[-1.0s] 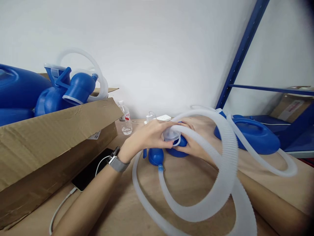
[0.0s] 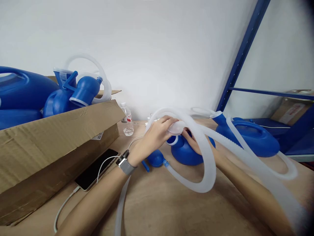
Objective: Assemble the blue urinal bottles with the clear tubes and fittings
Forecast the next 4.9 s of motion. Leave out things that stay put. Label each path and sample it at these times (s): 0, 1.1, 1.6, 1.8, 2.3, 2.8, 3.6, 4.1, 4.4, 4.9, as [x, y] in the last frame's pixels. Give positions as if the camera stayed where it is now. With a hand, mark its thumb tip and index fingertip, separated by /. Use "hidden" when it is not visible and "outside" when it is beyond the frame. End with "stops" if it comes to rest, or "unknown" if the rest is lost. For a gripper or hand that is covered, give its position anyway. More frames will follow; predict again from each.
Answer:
blue urinal bottle: [187, 151] [188, 152] [187, 154] [188, 153] [194, 142] stops
blue receiver cup with handle: [155, 159] [155, 159] [155, 159] [155, 159] [157, 156] [159, 158] [167, 166] [167, 161] [167, 156] [168, 159]
clear corrugated tube with funnel cap: [210, 172] [201, 192] stops
clear lid with strap: hidden hidden hidden hidden hidden [145, 156] [146, 159] [141, 165] [138, 150] hidden
white plastic ring: hidden hidden hidden hidden hidden hidden [152, 166] [153, 158] [154, 154] [153, 157]
white plastic ring: [173, 140] [175, 136] [174, 138] [173, 137] [175, 131] stops
left hand: [176, 129]/[181, 122] [180, 143]/[172, 143] [179, 144]/[169, 144] [177, 143]/[171, 142] [158, 154]/[153, 147] [157, 167]/[154, 147] [154, 167]/[154, 153] [154, 167]/[154, 163] [148, 148]/[145, 145] [159, 163]/[154, 166]
right hand: [181, 130]/[177, 127] [178, 144]/[181, 136] [176, 146]/[180, 139] [176, 146]/[181, 139] [218, 116]/[211, 109] [162, 167]/[160, 149] [168, 178]/[160, 153] [164, 172]/[160, 155] [166, 166]/[164, 146] [166, 170]/[163, 146]

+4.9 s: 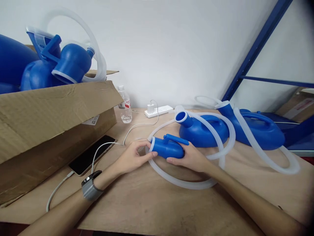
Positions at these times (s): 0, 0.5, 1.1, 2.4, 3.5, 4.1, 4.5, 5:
blue receiver cup with handle: [169, 148] [168, 158] [174, 133] [170, 127] [160, 132] [162, 123] [154, 135] [149, 143]
clear corrugated tube with funnel cap: [210, 183] [210, 183] [210, 183] hidden hidden [236, 160] [239, 158] [225, 162]
white plastic ring: [153, 145] [149, 156] hidden [130, 147] stops
left hand: [158, 152]/[153, 155] [156, 166]/[149, 168] [141, 139]/[136, 145] unknown
right hand: [166, 159]/[163, 135] [171, 171]/[161, 143] [182, 126]/[172, 127] [183, 127]/[173, 122] [157, 138]/[168, 130] [168, 118]/[163, 116] [158, 153]/[151, 139] [156, 157]/[161, 158]

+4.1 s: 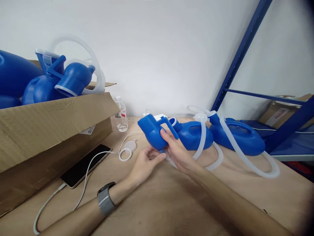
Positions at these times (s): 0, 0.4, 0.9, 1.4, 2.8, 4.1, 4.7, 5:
blue urinal bottle: [194, 136] [194, 136] [194, 136] [194, 136] [189, 142] [185, 143] [183, 144] [182, 144]
blue receiver cup with handle: [155, 132] [148, 144] [144, 151] [140, 151] [138, 140] stops
clear corrugated tube with funnel cap: [215, 165] [215, 163] [210, 167] [215, 168] [200, 174] stops
white plastic ring: [172, 122] [172, 122] [172, 122] [172, 122] [170, 131] [157, 132] [151, 156] [149, 157]
left hand: [167, 153]/[162, 149] [153, 146]/[142, 124] [144, 135]/[138, 141] [143, 133]/[136, 145] [163, 142]/[165, 136] [163, 136]/[156, 139] [151, 163]/[152, 163] [149, 163]/[150, 163]
right hand: [160, 128]/[156, 125] [151, 160]/[145, 147] [150, 165]/[155, 166] [147, 166]/[155, 167] [169, 138]/[172, 129] [164, 143]/[167, 136] [184, 138]/[179, 126] [184, 139]/[184, 121]

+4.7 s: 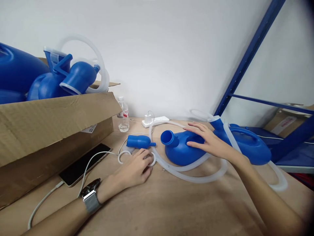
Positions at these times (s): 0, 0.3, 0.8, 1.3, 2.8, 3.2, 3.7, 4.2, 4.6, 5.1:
blue urinal bottle: [184, 148] [184, 148] [183, 150] [183, 152] [183, 151] [187, 146] [189, 144] [193, 145] stops
blue receiver cup with handle: [139, 142] [139, 142] [139, 142] [139, 142] [139, 142] [139, 142] [139, 142] [143, 143] [158, 147] [162, 155]
white plastic ring: [125, 157] [125, 157] [125, 157] [125, 157] [128, 158] [135, 145] [133, 143] [132, 141] [139, 144] [148, 151]
white plastic ring: [151, 159] [149, 160] [154, 144] [160, 138] [160, 137] [164, 129] [169, 123] stops
left hand: [150, 166]/[151, 167] [149, 166]/[150, 166] [158, 148]/[158, 134] [167, 146]/[166, 132] [124, 159]/[134, 156] [134, 149]/[141, 140] [129, 133]/[130, 128] [137, 143]/[137, 134] [148, 152]/[147, 132] [154, 161]/[155, 140]
right hand: [186, 143]/[181, 129] [186, 143]/[186, 125] [187, 140]/[188, 132] [185, 140]/[186, 133] [190, 138]/[189, 135] [195, 135]/[194, 131] [198, 133]/[206, 122] [145, 152]/[147, 132] [158, 154]/[159, 135] [161, 161]/[161, 145]

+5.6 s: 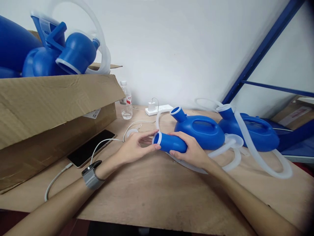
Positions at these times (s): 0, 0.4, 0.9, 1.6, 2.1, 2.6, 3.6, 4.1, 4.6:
blue receiver cup with handle: [172, 144] [172, 148] [177, 134] [176, 147] [176, 150] [177, 153] [172, 140] [174, 146] [175, 147]
clear lid with strap: [132, 132] [132, 132] [140, 132] [151, 132] [157, 139] [156, 140] [153, 133] [155, 143] [155, 144]
white plastic ring: [157, 140] [157, 147] [170, 123] [162, 135] [162, 137] [157, 141] [155, 135] [157, 143] [158, 144]
left hand: [161, 148]/[160, 131] [159, 156]/[164, 135] [148, 141]/[146, 123] [153, 140]/[154, 117] [159, 142]/[165, 132] [160, 147]/[161, 131] [159, 136]/[154, 125] [163, 154]/[160, 133] [165, 151]/[160, 137]
right hand: [168, 150]/[167, 135] [168, 149]/[168, 139] [179, 129]/[174, 128] [175, 133]/[172, 152] [173, 134]/[170, 157] [180, 129]/[165, 145] [175, 144]/[168, 130] [173, 144]/[169, 135] [173, 148]/[170, 135]

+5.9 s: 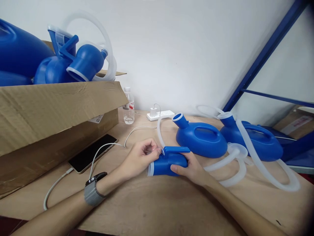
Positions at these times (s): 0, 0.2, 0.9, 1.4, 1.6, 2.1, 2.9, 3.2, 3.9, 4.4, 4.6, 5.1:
blue urinal bottle: [201, 140] [201, 140] [201, 140] [201, 140] [201, 140] [201, 140] [193, 138] [191, 138] [196, 138] stops
blue receiver cup with handle: [170, 163] [167, 160] [169, 171] [170, 174] [169, 174] [172, 160] [149, 134] [145, 143] [149, 137] [153, 140] [155, 140] [155, 142]
clear corrugated tube with funnel cap: [222, 163] [222, 163] [222, 163] [222, 163] [222, 163] [222, 163] [222, 163] [222, 163] [232, 157] [232, 158] [234, 158] [238, 157]
clear lid with strap: [150, 168] [150, 167] [159, 180] [158, 183] [158, 182] [161, 168] [133, 129] [133, 130] [132, 131] [134, 136] [135, 137] [135, 139]
white plastic ring: [153, 168] [152, 166] [160, 179] [161, 182] [162, 180] [163, 167] [135, 129] [135, 132] [134, 131] [136, 136] [136, 137] [136, 140]
white plastic ring: [178, 117] [178, 117] [178, 117] [178, 117] [178, 117] [178, 117] [173, 117] stops
left hand: [164, 149]/[152, 154] [162, 149]/[152, 154] [167, 158]/[158, 168] [169, 157]/[158, 166] [169, 155]/[163, 161] [170, 175]/[174, 145] [141, 125]/[136, 122] [140, 128]/[133, 122] [138, 127]/[138, 126] [144, 136]/[143, 127] [149, 139]/[143, 126] [155, 145]/[146, 127]
right hand: [167, 165]/[164, 148] [164, 159]/[161, 149] [168, 160]/[162, 160] [170, 160]/[174, 174] [170, 159]/[172, 171] [170, 155]/[164, 149] [192, 132]/[198, 120] [190, 134]/[195, 121] [173, 151]/[172, 153] [177, 152]/[174, 147] [177, 151]/[176, 147] [179, 154]/[180, 154]

